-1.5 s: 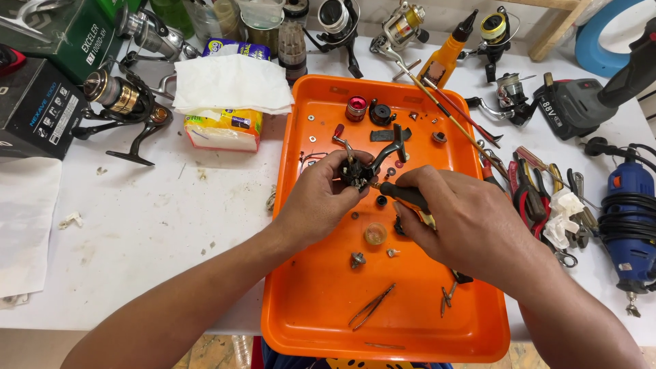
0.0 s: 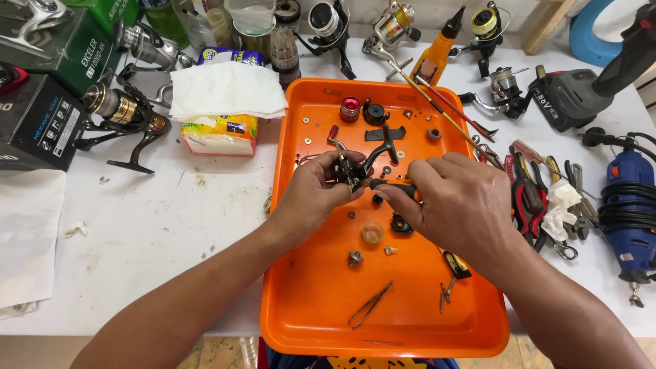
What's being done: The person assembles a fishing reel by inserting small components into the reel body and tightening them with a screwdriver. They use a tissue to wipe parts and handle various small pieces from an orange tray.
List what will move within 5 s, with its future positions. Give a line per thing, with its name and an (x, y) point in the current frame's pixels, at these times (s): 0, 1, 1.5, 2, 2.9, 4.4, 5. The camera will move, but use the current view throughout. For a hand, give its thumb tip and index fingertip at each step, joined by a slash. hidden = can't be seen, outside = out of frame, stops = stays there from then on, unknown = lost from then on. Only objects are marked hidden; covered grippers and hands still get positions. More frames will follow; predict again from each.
black fishing reel body: (352, 171) (350, 170) (345, 168) (344, 164) (342, 163) (335, 158) (336, 159)
short black-handled screwdriver with gold collar: (395, 189) (391, 188) (383, 190) (378, 192) (385, 188) (420, 285) (420, 285)
left hand: (358, 185)/(367, 163) (356, 184)/(363, 164) (355, 181)/(359, 159) (352, 176)/(355, 159) (340, 180)/(354, 151) (341, 171)/(346, 147) (343, 173)/(347, 148)
right hand: (379, 187)/(430, 195) (374, 189)/(422, 195) (377, 198)/(401, 193) (377, 196)/(391, 194) (383, 187)/(384, 200) (507, 197)/(513, 172) (550, 215)/(555, 203)

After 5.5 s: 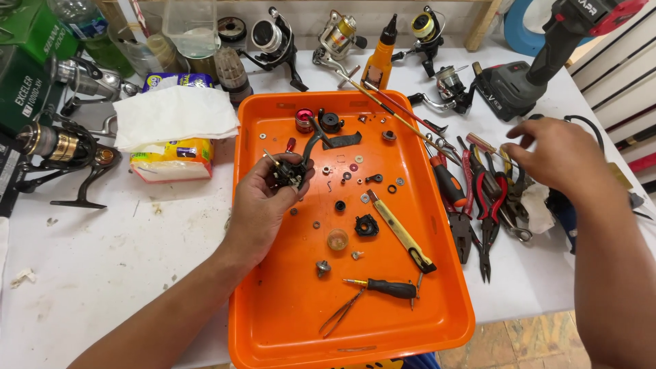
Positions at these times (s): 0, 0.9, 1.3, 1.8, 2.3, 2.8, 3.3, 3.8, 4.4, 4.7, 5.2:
long thin screwdriver with translucent red handle: (496, 153) (567, 88) (400, 193) (374, 203) (367, 205) (349, 206) (344, 206) (351, 208) (346, 203) stops
left hand: (298, 187)/(298, 161) (306, 192)/(308, 166) (309, 188)/(308, 166) (307, 187)/(308, 166) (301, 188)/(306, 165) (287, 192)/(299, 164) (282, 190)/(294, 161) stops
right hand: (506, 147)/(511, 140) (584, 105)/(577, 98) (406, 202)/(404, 190) (389, 209)/(372, 208) (380, 212)/(364, 211) (356, 218)/(344, 204) (348, 225)/(339, 202) (353, 218)/(339, 204) (352, 217)/(338, 200) (351, 218)/(336, 202) (348, 221)/(333, 204)

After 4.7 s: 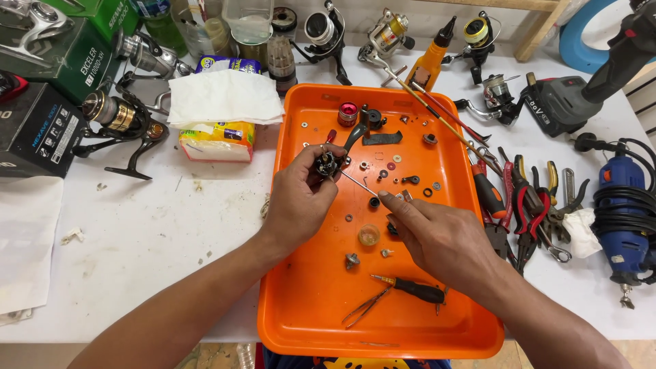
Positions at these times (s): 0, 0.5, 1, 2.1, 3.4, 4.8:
black fishing reel body: (329, 163) (328, 164) (341, 167) (385, 253) (368, 209) (340, 182)
long thin screwdriver with translucent red handle: (390, 202) (387, 204) (420, 196) (411, 203) hidden (515, 244)
left hand: (327, 180)/(343, 152) (327, 179)/(342, 152) (345, 183)/(354, 158) (381, 245)/(400, 248) (361, 193)/(376, 196) (335, 169)/(363, 158)
right hand: (395, 216)/(381, 199) (391, 219)/(378, 200) (427, 209)/(415, 196) (389, 218)/(380, 225) (477, 161)/(484, 169) (422, 277)/(435, 259)

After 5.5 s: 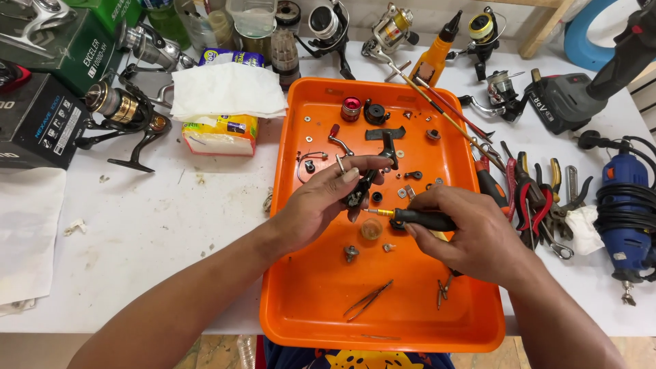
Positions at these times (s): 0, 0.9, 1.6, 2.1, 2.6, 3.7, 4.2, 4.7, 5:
short black-handled screwdriver with gold collar: (418, 217) (410, 218) (409, 217) (400, 223) stops
right hand: (414, 229)/(410, 208) (405, 221)/(406, 202) (403, 221)/(406, 203) (394, 230)/(394, 209) (391, 229)/(399, 216) stops

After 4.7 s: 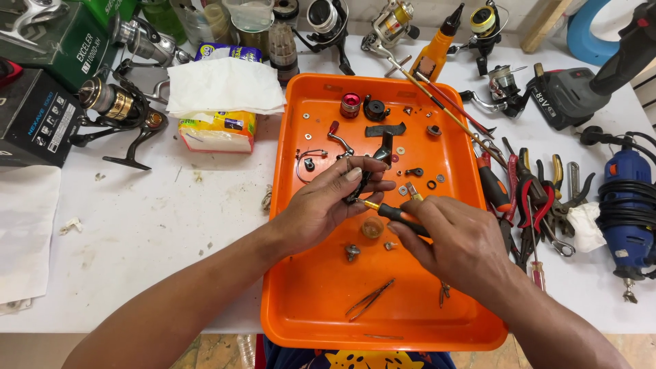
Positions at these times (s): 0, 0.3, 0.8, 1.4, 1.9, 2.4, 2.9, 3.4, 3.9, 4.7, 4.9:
left hand: (358, 170)/(383, 164) (358, 170)/(382, 164) (358, 171)/(383, 165) (359, 173)/(384, 166) (362, 178)/(387, 169) (366, 183)/(390, 172) (369, 188)/(388, 175) (367, 190)/(382, 185) (370, 191)/(376, 191) (374, 194)/(379, 191) (367, 182)/(377, 179)
right hand: (396, 223)/(403, 211) (395, 227)/(404, 211) (394, 225)/(402, 211) (392, 222)/(399, 212) (389, 222)/(396, 213) (388, 222)/(394, 210) (385, 222)/(389, 210) (386, 217)/(389, 212) (382, 223)/(385, 216) (377, 225)/(382, 214) (381, 220)/(383, 206)

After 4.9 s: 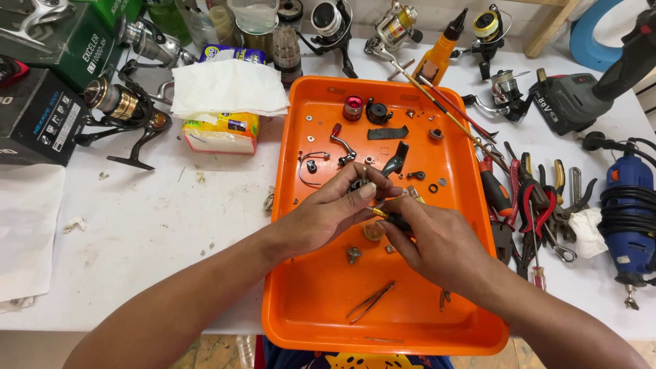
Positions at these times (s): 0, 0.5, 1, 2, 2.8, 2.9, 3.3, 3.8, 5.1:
black fishing reel body: (367, 186) (377, 212) (379, 230) (381, 230) (380, 229) (381, 229) (379, 229) (380, 220) (379, 210)
short black-handled screwdriver with gold collar: (399, 222) (475, 171) (418, 177) (417, 177) (413, 177) (414, 174) (416, 174) (423, 173) (428, 179)
left hand: (370, 185)/(380, 182) (368, 186)/(371, 194) (381, 200)/(390, 211) (384, 201)/(391, 212) (385, 201)/(391, 211) (386, 200)/(391, 211) (384, 201)/(389, 213) (384, 196)/(394, 201) (363, 208)/(389, 182)
right hand: (383, 223)/(385, 209) (453, 172)/(456, 154) (389, 184)/(389, 187) (391, 183)/(393, 185) (389, 184)/(389, 186) (390, 182)/(390, 185) (391, 181)/(390, 182) (399, 187)/(397, 178) (405, 190)/(403, 189)

